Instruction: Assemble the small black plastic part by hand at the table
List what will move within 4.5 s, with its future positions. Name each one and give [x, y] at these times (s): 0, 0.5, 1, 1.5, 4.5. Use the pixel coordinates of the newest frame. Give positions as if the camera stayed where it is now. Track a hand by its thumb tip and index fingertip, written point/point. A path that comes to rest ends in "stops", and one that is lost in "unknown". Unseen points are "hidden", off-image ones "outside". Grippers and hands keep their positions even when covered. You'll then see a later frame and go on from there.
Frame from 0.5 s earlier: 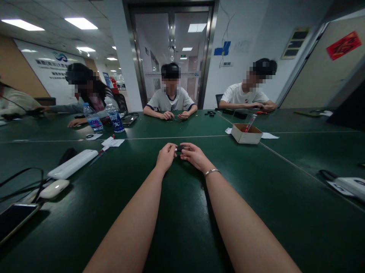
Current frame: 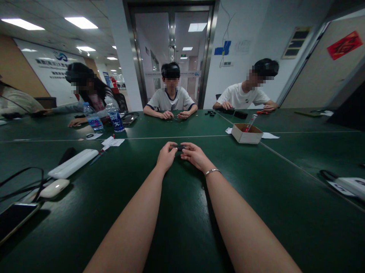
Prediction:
small black plastic part: [179, 149] [179, 150] [179, 150] [178, 150] [224, 169]
right hand: [181, 151]/[182, 145] [181, 152]/[181, 145] [181, 152]/[181, 146] [178, 153]/[180, 148] [221, 177]/[219, 169]

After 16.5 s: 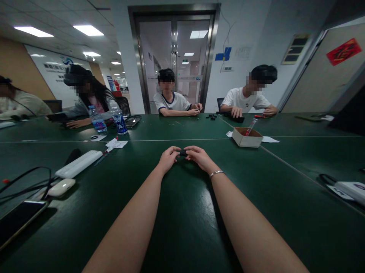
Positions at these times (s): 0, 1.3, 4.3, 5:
small black plastic part: [183, 153] [182, 155] hidden [74, 232]
right hand: [185, 152]/[184, 149] [180, 160]/[182, 155] unknown

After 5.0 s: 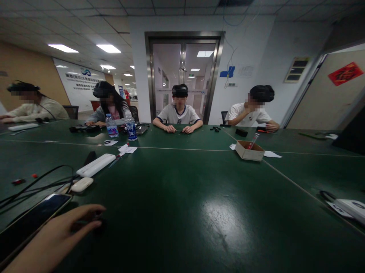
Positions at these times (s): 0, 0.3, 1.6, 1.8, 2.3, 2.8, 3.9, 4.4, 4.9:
small black plastic part: [97, 222] [149, 190] [189, 160] stops
left hand: [108, 217]/[111, 207] [157, 187]/[159, 182] [186, 161]/[186, 158] [187, 161]/[187, 159] [186, 161]/[187, 159] [187, 160]/[187, 160] [186, 156]/[185, 163] [187, 160]/[187, 159] [183, 158]/[185, 158]

